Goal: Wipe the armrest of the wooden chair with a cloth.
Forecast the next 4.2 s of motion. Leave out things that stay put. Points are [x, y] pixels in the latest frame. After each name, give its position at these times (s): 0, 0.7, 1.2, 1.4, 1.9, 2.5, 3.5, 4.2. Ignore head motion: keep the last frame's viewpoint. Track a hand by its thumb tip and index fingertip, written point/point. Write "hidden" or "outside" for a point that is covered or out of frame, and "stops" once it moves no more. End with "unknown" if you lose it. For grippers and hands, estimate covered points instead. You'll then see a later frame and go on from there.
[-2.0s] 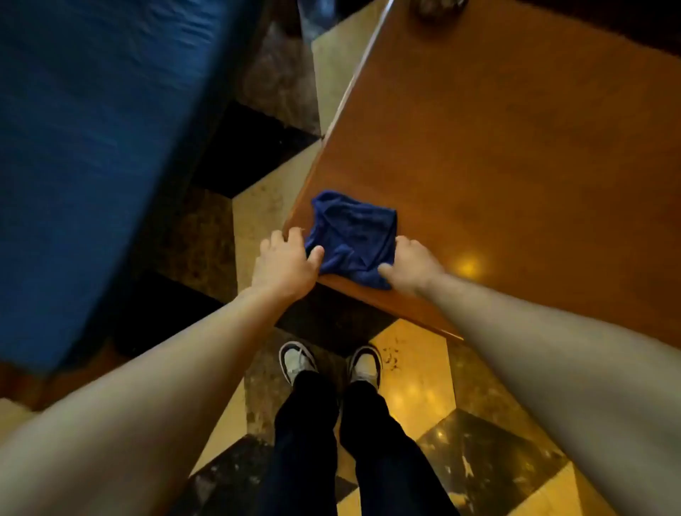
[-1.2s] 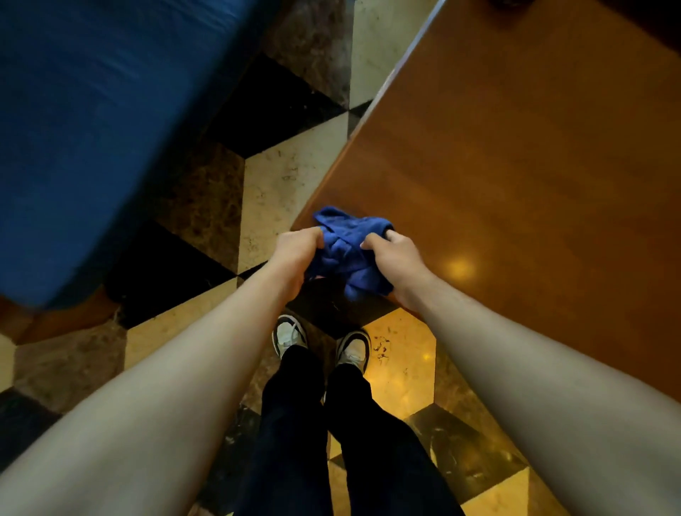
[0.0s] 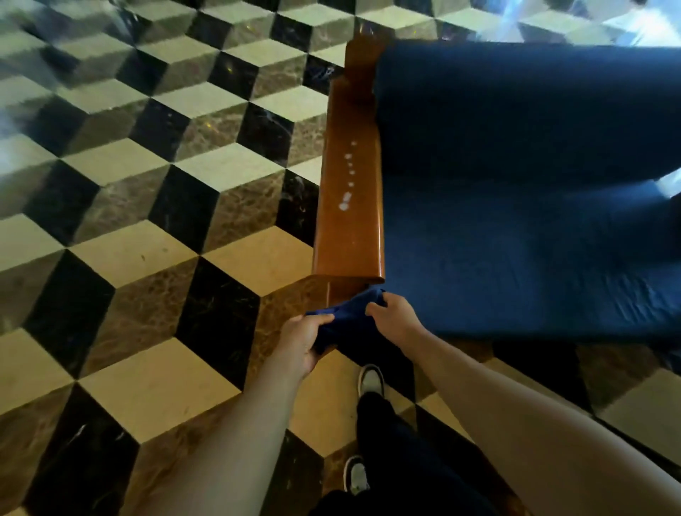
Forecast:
blue cloth: [348, 320] [356, 253] [367, 246] [369, 241] [369, 261] [333, 276] hidden [332, 230]
left hand: [337, 321]/[332, 318] [332, 254]/[325, 251] [324, 226]/[316, 234] [326, 229]/[320, 236] [326, 230]/[320, 230] [324, 219]/[322, 229] [316, 226]/[316, 233] [327, 219]/[325, 229]
right hand: [370, 307]/[369, 310] [374, 261]/[393, 262] [369, 226]/[390, 245] [377, 220]/[383, 241] [374, 251]/[393, 263] [341, 264]/[331, 280] unknown

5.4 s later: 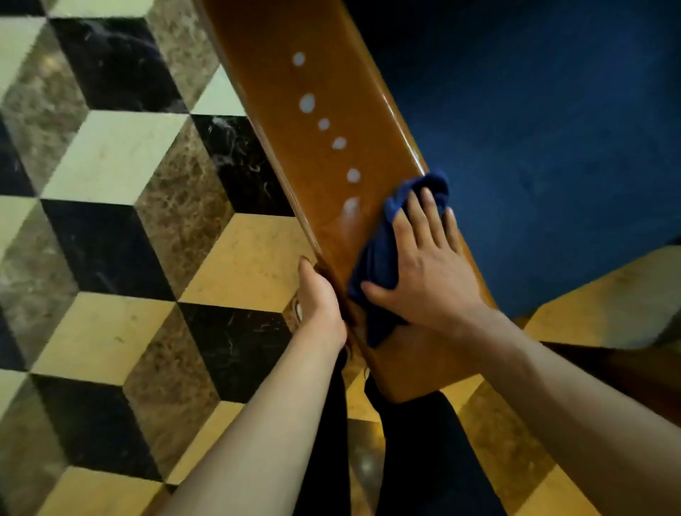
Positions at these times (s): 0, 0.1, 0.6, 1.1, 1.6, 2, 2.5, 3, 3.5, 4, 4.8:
blue cloth: [389, 253] [398, 258] [368, 212] [362, 215] [334, 128] [266, 13] [303, 12] [379, 143] [375, 167] [258, 71] outside
left hand: [307, 252]/[336, 262] [298, 251]/[328, 261] [279, 238]/[313, 248] [267, 210]/[302, 217] [253, 180]/[284, 192] [250, 167]/[289, 180] [257, 172]/[293, 183] [255, 170]/[290, 184] [261, 163]/[293, 174] [184, 103]/[232, 119] outside
right hand: [362, 278]/[399, 200] [367, 270]/[408, 194] [344, 238]/[371, 155] [344, 216]/[356, 165] [319, 138]/[308, 85] outside outside [361, 147]/[368, 95] [353, 158]/[386, 125] [249, 96]/[257, 35] outside

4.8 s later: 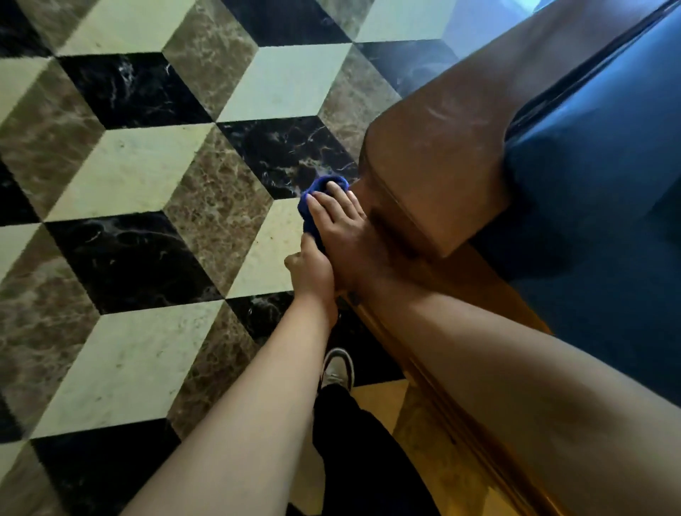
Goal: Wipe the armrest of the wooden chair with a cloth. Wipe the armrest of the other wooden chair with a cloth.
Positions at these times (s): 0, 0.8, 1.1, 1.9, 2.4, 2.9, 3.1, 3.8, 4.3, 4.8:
blue cloth: [319, 202] [465, 435] [377, 290] outside outside outside outside outside outside outside
left hand: [314, 230]/[324, 243] [463, 433]/[440, 430] [382, 252]/[382, 269] outside outside outside outside outside outside outside
right hand: [313, 225]/[313, 194] [441, 439]/[471, 413] [357, 273]/[388, 239] outside outside outside outside outside outside outside

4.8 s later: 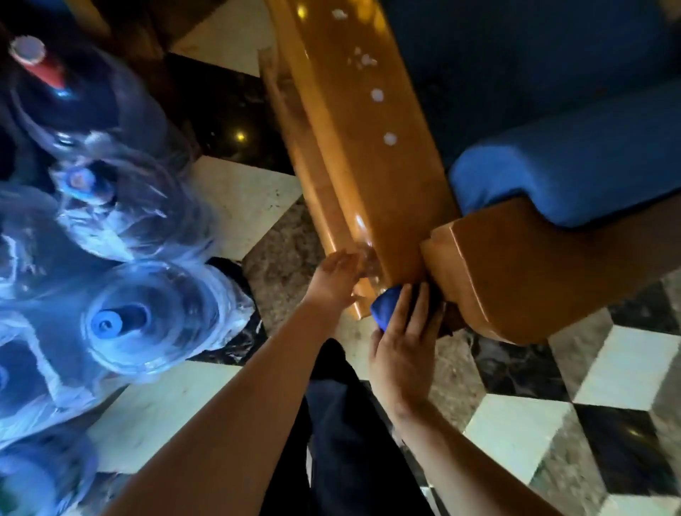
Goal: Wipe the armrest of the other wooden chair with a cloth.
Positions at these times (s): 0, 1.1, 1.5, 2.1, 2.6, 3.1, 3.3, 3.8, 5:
blue cloth: [396, 306] [373, 82] [406, 78] [379, 174] [303, 27] [367, 87] [369, 11] [336, 61] [287, 22]
left hand: [350, 261]/[358, 258] [273, 61]/[290, 85] [263, 40]/[281, 57] [255, 37]/[286, 65] [263, 27]/[291, 58] [261, 46]/[290, 74] [256, 38]/[284, 70] [247, 13]/[278, 35] outside
right hand: [376, 334]/[409, 292] [359, 96]/[396, 76] [408, 63]/[399, 92] [352, 171]/[391, 162] [284, 47]/outside [339, 70]/[394, 61] outside/[379, 7] [297, 59]/[354, 49] [280, 53]/outside

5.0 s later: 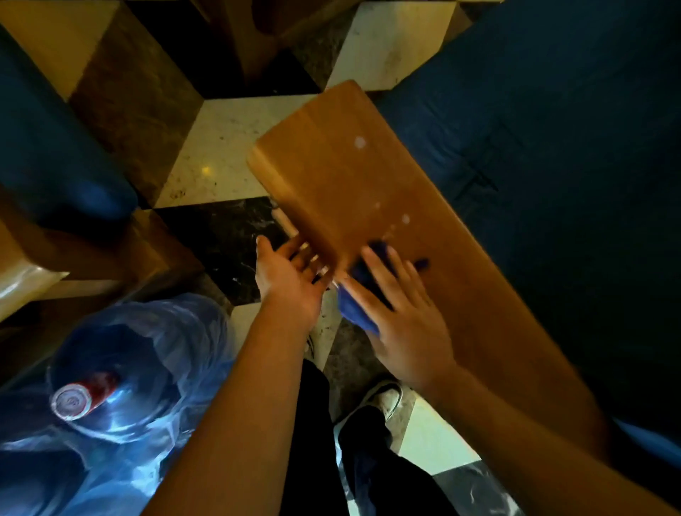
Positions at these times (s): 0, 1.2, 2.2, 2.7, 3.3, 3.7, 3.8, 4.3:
blue cloth: [368, 285] [233, 163] [278, 143] [255, 165] [419, 322] [537, 482] outside outside
left hand: [265, 236]/[307, 236] [250, 201]/[281, 192] [212, 174]/[259, 179] [191, 181]/[239, 183] [352, 245]/[335, 259] [499, 421]/[470, 422] [523, 458]/[498, 458] [586, 494]/[577, 491]
right hand: [366, 314]/[350, 266] [234, 201]/[229, 183] [273, 148]/[278, 133] [231, 174]/[260, 171] [403, 369]/[416, 315] outside/[555, 485] outside outside/[560, 475]

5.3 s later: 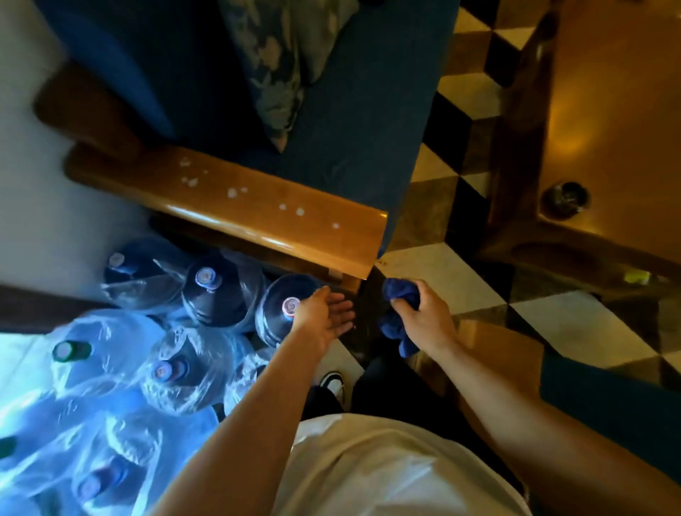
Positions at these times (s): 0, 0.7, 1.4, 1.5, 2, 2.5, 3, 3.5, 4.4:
blue cloth: [400, 313] [366, 202] [313, 187] [358, 201] [341, 272] [204, 230] [348, 277] [279, 220] [228, 162]
left hand: [323, 287]/[340, 299] [317, 247]/[326, 257] [267, 245]/[278, 250] [266, 247]/[277, 250] [271, 272]/[295, 264] [269, 279]/[292, 267] [273, 284]/[292, 277] [272, 270]/[293, 262] [231, 249]/[255, 239]
right hand: [389, 295]/[394, 285] [361, 204]/[356, 191] [316, 194]/[313, 186] [354, 206]/[348, 195] [357, 288]/[332, 285] [229, 239]/[222, 240] [360, 287]/[346, 289] [292, 238]/[268, 227] [232, 163]/[236, 166]

